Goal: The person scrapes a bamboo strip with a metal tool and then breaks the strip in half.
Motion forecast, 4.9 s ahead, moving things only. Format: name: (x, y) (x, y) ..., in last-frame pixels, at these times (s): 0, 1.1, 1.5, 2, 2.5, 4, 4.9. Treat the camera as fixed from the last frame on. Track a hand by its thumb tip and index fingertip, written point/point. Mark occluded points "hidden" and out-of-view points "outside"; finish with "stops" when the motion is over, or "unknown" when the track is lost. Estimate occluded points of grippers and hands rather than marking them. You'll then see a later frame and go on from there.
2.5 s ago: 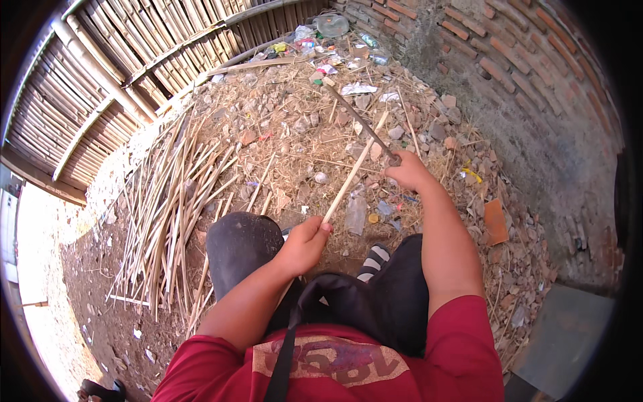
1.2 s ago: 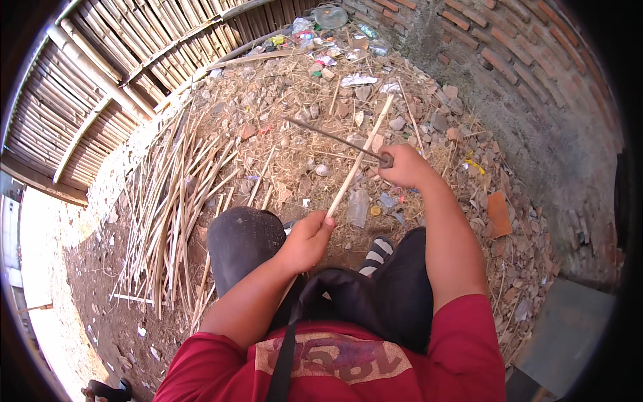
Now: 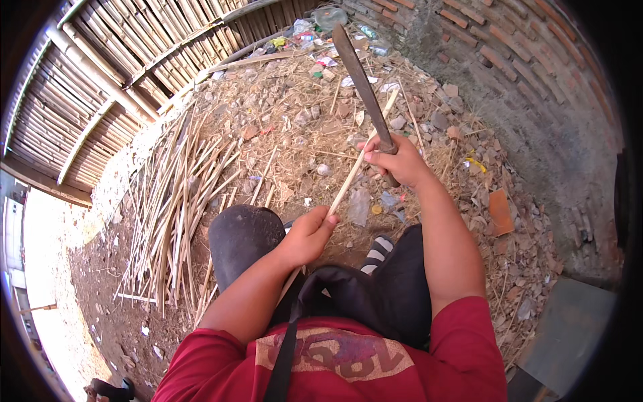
machete with dark metal blade: (366, 94) (464, 78) (355, 86) (269, 201) (299, 153) (290, 164) (284, 170)
long pale bamboo strip: (350, 180) (355, 222) (280, 163) (307, 183) (308, 179) (337, 169) (312, 168)
left hand: (333, 219)/(335, 221) (252, 340)/(241, 339) (234, 297)/(231, 303) (240, 281)/(234, 288) (237, 278)/(236, 286) (305, 213)/(308, 227) (298, 206)/(296, 218)
right hand: (367, 156)/(368, 154) (430, 109)/(430, 111) (371, 142)/(382, 140) (331, 206)/(332, 196) (338, 189)/(342, 175) (346, 190)/(351, 165) (340, 194)/(346, 186)

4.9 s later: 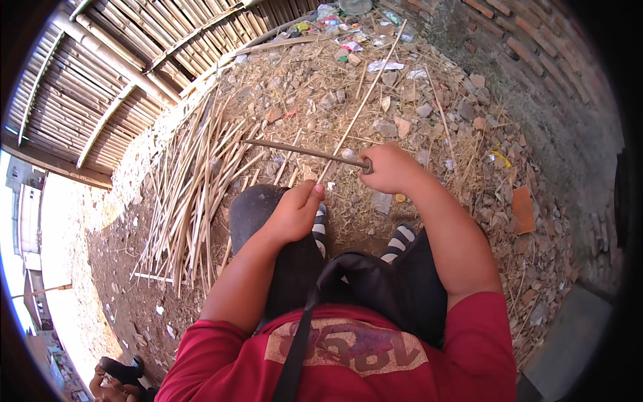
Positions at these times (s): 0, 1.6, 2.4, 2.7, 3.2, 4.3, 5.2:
machete with dark metal blade: (308, 152) (339, 127) (326, 155) (339, 130) (320, 154) (311, 146) (350, 109)
long pale bamboo strip: (337, 151) (355, 150) (357, 159) (351, 145) (343, 144) (342, 154) (344, 148)
left hand: (322, 189)/(319, 201) (326, 191)/(326, 206) (327, 201)/(332, 210) (314, 191)/(321, 205) (314, 190)/(309, 194) stops
right hand: (365, 179)/(370, 171) (387, 160)/(388, 148) (380, 179)/(385, 164) (390, 173)/(399, 160) (374, 179)/(381, 164) (372, 170)/(372, 154) (382, 160)/(382, 149)

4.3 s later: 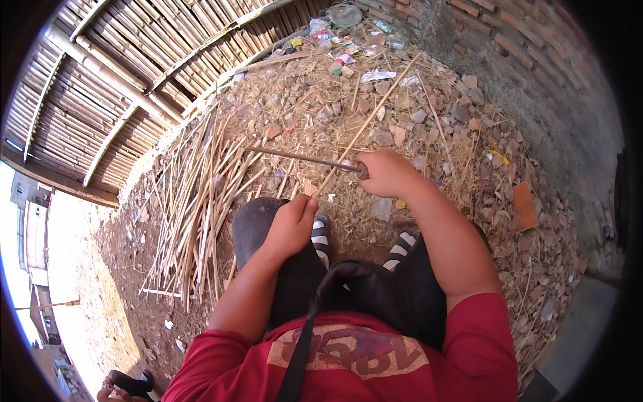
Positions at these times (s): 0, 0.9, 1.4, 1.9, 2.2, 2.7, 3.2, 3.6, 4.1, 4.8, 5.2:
machete with dark metal blade: (307, 159) (343, 121) (306, 165) (343, 109) (397, 75) (361, 86) (330, 137) (320, 151) (344, 128) (369, 115) (351, 133)
long pale bamboo strip: (338, 165) (338, 158) (341, 164) (343, 154) (360, 163) (355, 167) (335, 174) (333, 176) (340, 181) (339, 184) (338, 187)
left hand: (314, 202)/(311, 207) (312, 202)/(310, 208) (313, 205)/(311, 210) (311, 205)/(312, 213) (308, 227)/(308, 233) (343, 192)/(348, 202) (343, 211)/(333, 205) (347, 214)/(329, 205) (349, 219)/(332, 211) stops
right hand: (368, 178)/(367, 162) (377, 168)/(377, 158) (370, 178)/(369, 160) (378, 154)/(382, 143) (389, 135)/(392, 135) (379, 155)/(382, 151) (373, 175)/(376, 163) (378, 180)/(377, 166) (390, 170)/(385, 157) (396, 163)/(398, 156) (388, 167)/(387, 158)

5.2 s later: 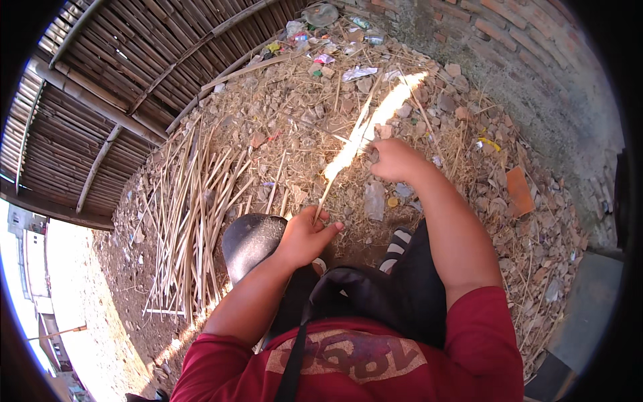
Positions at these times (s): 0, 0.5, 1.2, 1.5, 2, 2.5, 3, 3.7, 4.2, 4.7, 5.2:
machete with dark metal blade: (334, 137) (313, 163) (300, 177) (299, 172) (302, 148) (320, 141) (306, 163) (339, 116) (369, 84) (375, 66) (315, 126)
long pale bamboo strip: (325, 195) (326, 190) (323, 195) (319, 196) (315, 193) (321, 198) (320, 200) (328, 197) (335, 193) (351, 199) (320, 191)
left hand: (340, 226)/(325, 221) (339, 222)/(327, 218) (332, 225)/(322, 219) (329, 224)/(320, 219) (328, 224)/(320, 216) (328, 227)/(322, 221) (328, 227)/(321, 221) (332, 233)/(328, 225) (328, 213)/(335, 227) (338, 222)/(345, 224) (318, 199)/(327, 209)
right hand: (375, 168)/(372, 158) (365, 188)/(370, 172) (365, 176)/(364, 164) (367, 177)/(365, 167) (362, 174)/(361, 165) (371, 168)/(370, 161) (375, 164)/(375, 156) (382, 155)/(380, 145) (390, 136)/(396, 130) (376, 130)/(379, 126) (370, 162)/(375, 143)

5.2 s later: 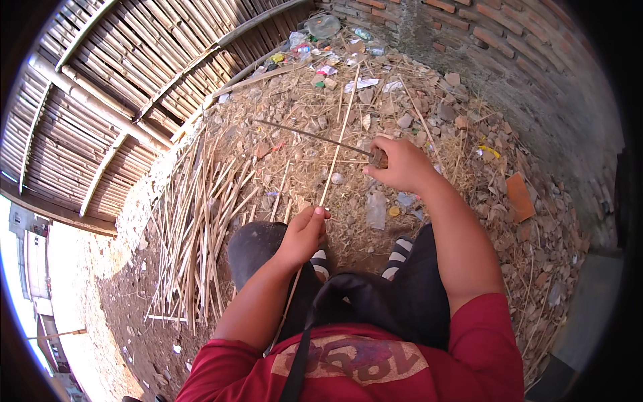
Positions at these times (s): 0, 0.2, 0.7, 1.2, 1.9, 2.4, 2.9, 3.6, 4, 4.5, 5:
machete with dark metal blade: (318, 138) (312, 164) (297, 173) (327, 139) (311, 156) (339, 127) (305, 169) (302, 183) (312, 168) (337, 126) (337, 139)
long pale bamboo strip: (323, 200) (324, 202) (318, 205) (324, 207) (323, 207) (328, 209) (325, 207) (327, 208) (329, 205) (331, 206) (337, 206)
left hand: (320, 208)/(329, 218) (322, 211)/(329, 222) (324, 214)/(320, 223) (326, 218)/(322, 227) (326, 218)/(321, 226) (327, 220)/(326, 228) (328, 218)/(322, 226) (329, 219)/(325, 227) (328, 219)/(325, 228) (330, 221)/(329, 229) (326, 236)/(325, 240)
right hand: (370, 171)/(375, 154) (370, 182)/(373, 168) (355, 189)/(357, 178) (371, 176)/(371, 169) (366, 184)/(367, 176) (375, 169)/(377, 161) (368, 181)/(368, 171) (367, 189)/(366, 179) (371, 181)/(371, 170) (380, 168)/(381, 159) (398, 159)/(400, 151)

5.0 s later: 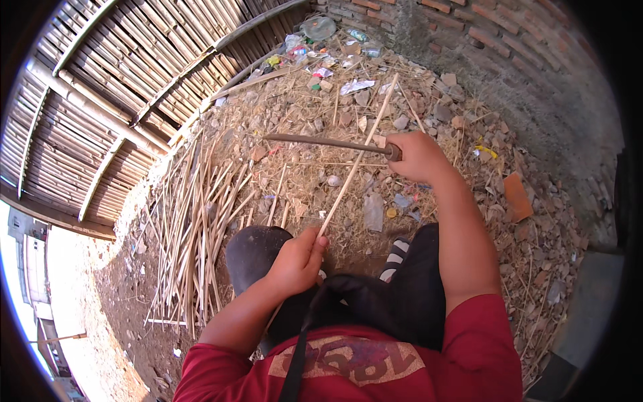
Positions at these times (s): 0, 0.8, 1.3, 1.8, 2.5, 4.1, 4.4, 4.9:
machete with dark metal blade: (333, 143) (339, 107) (308, 167) (436, 98) (425, 90) (367, 71) (323, 137) (347, 133)
long pale bamboo strip: (333, 209) (300, 204) (299, 208) (211, 211) hidden hidden hidden hidden
thin brownish bamboo strip: hidden hidden hidden hidden (241, 276) (208, 202) (299, 159) (360, 163)
left hand: (323, 240)/(321, 243) (269, 270)/(268, 267) (266, 269)/(263, 266) (195, 264)/(193, 265) (243, 293)/(234, 291) (198, 253)/(201, 258) (271, 216)/(268, 226) (340, 194)/(331, 203)
right hand: (394, 162)/(396, 153) (387, 152)/(390, 146) (374, 168)/(380, 159) (426, 137)/(431, 139) (436, 138)/(442, 134) (393, 137)/(406, 132) (383, 176)/(389, 166) (402, 178)/(403, 170)

